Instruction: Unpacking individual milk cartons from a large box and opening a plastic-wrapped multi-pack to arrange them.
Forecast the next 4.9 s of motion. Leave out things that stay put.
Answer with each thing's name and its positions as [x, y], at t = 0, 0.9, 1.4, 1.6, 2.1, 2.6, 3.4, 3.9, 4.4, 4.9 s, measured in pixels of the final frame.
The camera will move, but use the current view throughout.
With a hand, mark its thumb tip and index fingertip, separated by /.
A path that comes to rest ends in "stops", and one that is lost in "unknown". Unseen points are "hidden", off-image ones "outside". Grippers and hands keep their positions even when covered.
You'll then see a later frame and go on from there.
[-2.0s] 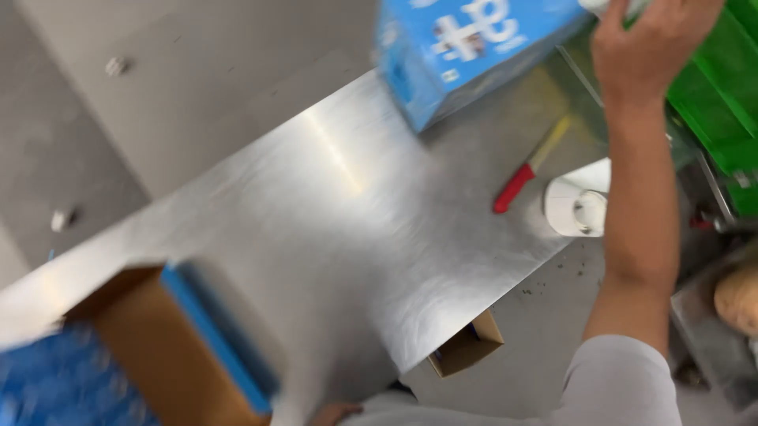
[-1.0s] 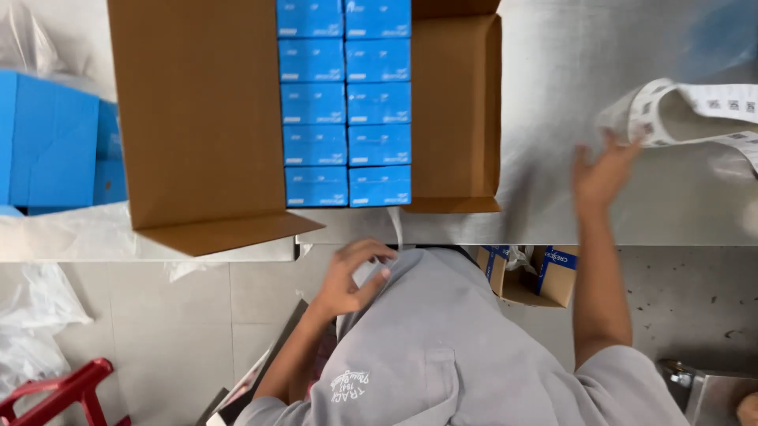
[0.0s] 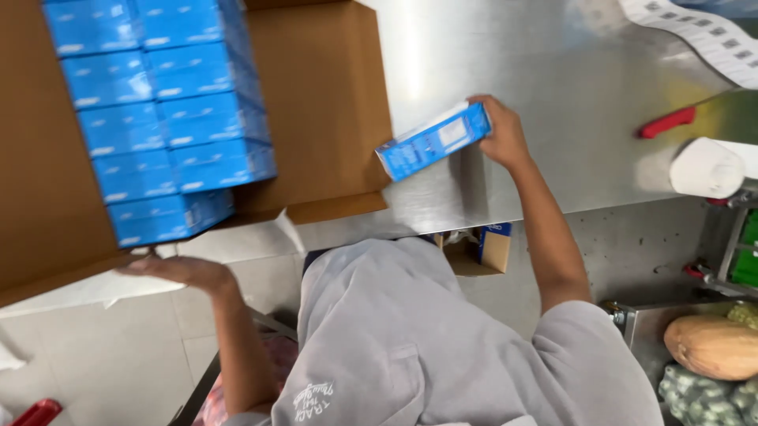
large cardboard box: [178, 148] [139, 133] [183, 109] [167, 112] [153, 136] [153, 150] [169, 124] [152, 119] [147, 144] [137, 149]
blue milk carton: [434, 141] [412, 28] [432, 29] stops
blue milk carton: [223, 163] [223, 163] [222, 174] [282, 175] [515, 145] [512, 64] [472, 26] stops
blue milk carton: [211, 121] [211, 121] [211, 121] [211, 121] [211, 121] [211, 121] [209, 126] [331, 145] [528, 153] [526, 59]
left hand: [145, 267]/[116, 266] [160, 230]/[112, 269] [182, 224]/[123, 246] [193, 218]/[139, 246] [162, 227]/[122, 267] [156, 249]/[115, 258] [187, 229]/[143, 263] [181, 223]/[138, 266] [145, 241]/[124, 244] [148, 247]/[109, 260]
right hand: [480, 132]/[471, 100] [399, 65]/[440, 9] [224, 221]/[194, 146] [309, 193]/[299, 142] [562, 143]/[579, 143] [518, 78]/[529, 66] [222, 160]/[197, 95] [373, 175]/[380, 133] [550, 173]/[560, 172] [536, 71]/[535, 64]

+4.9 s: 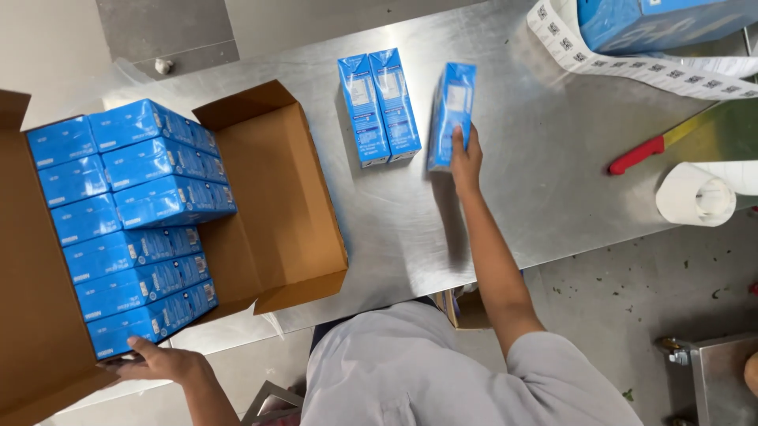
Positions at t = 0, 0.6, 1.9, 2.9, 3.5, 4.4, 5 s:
large cardboard box: [142, 243] [107, 237] [146, 242] [117, 250] [129, 241] [160, 231] [152, 244]
blue milk carton: [452, 116] [421, 83] [430, 101] stops
blue milk carton: [169, 201] [169, 201] [169, 201] [450, 100] [461, 93] stops
blue milk carton: [154, 162] [154, 162] [154, 162] [154, 162] [157, 162] [531, 205] [512, 103]
left hand: [133, 339]/[102, 355] [154, 315]/[122, 361] [141, 337]/[101, 348] [139, 341]/[107, 357] [170, 325]/[139, 367] [158, 335]/[138, 343] [141, 348]/[115, 359]
right hand: [459, 127]/[462, 119] [399, 101]/[418, 81] [519, 221]/[531, 220] [454, 102]/[453, 92] [170, 195]/[116, 156] [530, 227]/[542, 225] [521, 123]/[521, 113]

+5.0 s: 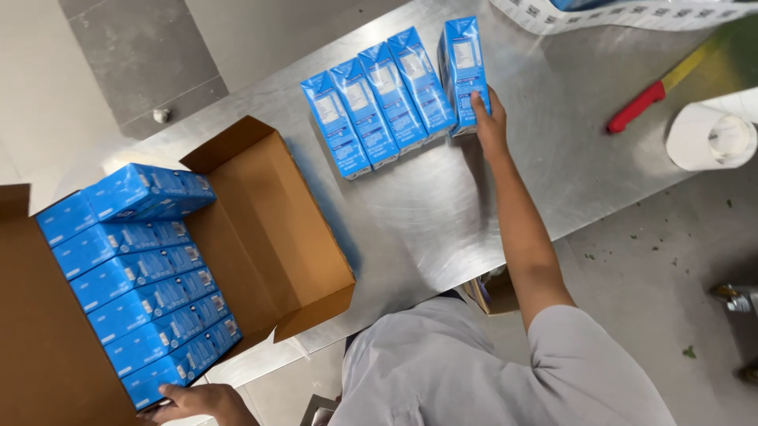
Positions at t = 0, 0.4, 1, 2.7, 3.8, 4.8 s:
large cardboard box: [154, 290] [140, 305] [130, 298] [149, 309] [118, 313] [164, 292]
blue milk carton: [465, 75] [440, 71] [431, 81] stops
blue milk carton: [144, 192] [144, 192] [125, 192] [458, 58] [448, 88] [448, 88]
blue milk carton: [178, 367] [178, 367] [178, 367] [178, 367] [201, 353] [447, 186]
left hand: [161, 388]/[142, 402] [166, 390]/[155, 396] [181, 369]/[159, 407] [154, 411]/[134, 420] [153, 392]/[156, 389] [148, 398]/[141, 402]
right hand: [476, 93]/[477, 83] [443, 96]/[460, 80] [132, 227]/[74, 190] [473, 78]/[470, 67] [236, 354]/[223, 331] [444, 189]/[478, 176]

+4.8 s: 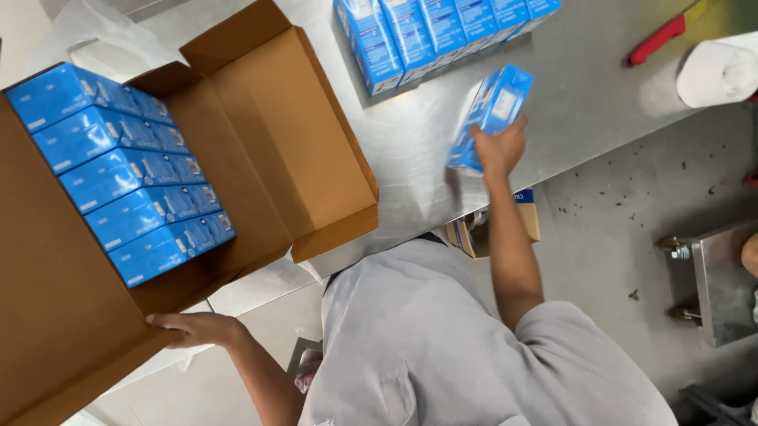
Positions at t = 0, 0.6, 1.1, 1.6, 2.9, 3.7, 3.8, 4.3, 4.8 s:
large cardboard box: [166, 213] [172, 210] [137, 204] [124, 216] [165, 201] [144, 183] [148, 176] [126, 192] [153, 194]
blue milk carton: [490, 118] [548, 76] [568, 64] stops
blue milk carton: [166, 248] [166, 248] [166, 248] [226, 229] [520, 90] [539, 69] stops
blue milk carton: [144, 214] [144, 214] [144, 214] [144, 214] [144, 214] [144, 214] [144, 214] [212, 185] [479, 144]
left hand: [153, 320]/[143, 325] [155, 321]/[143, 320] [160, 301]/[152, 295] [150, 310]/[138, 307] [145, 318]/[131, 318] [174, 300]/[160, 303] [180, 289]/[167, 288] [161, 295]/[156, 289] [154, 308]/[139, 307]
right hand: [475, 128]/[511, 117] [543, 89]/[572, 55] [220, 233]/[190, 192] [274, 226]/[257, 195] [498, 148]/[527, 95] [313, 159]/[304, 103] [211, 208]/[176, 198] [250, 188]/[228, 144] [522, 116]/[540, 98]

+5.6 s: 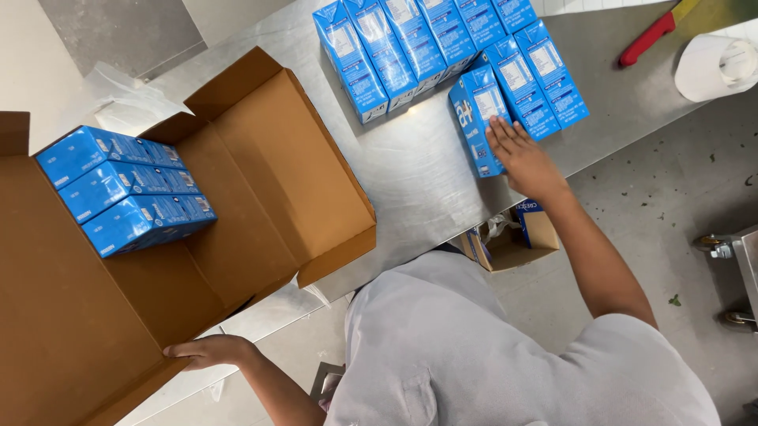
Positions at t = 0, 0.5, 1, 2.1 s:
large cardboard box: [166, 243] [148, 239] [136, 236] [144, 244]
blue milk carton: [481, 121] [468, 113] [459, 114] [459, 114]
blue milk carton: [144, 224] [144, 224] [117, 217] [413, 160]
left hand: [168, 352]/[153, 357] [191, 332]/[177, 335] [161, 331]/[147, 328] [156, 341]/[146, 332]
right hand: [510, 166]/[488, 128] [488, 157]/[467, 112] [137, 257]/[82, 223] [383, 215]/[417, 167]

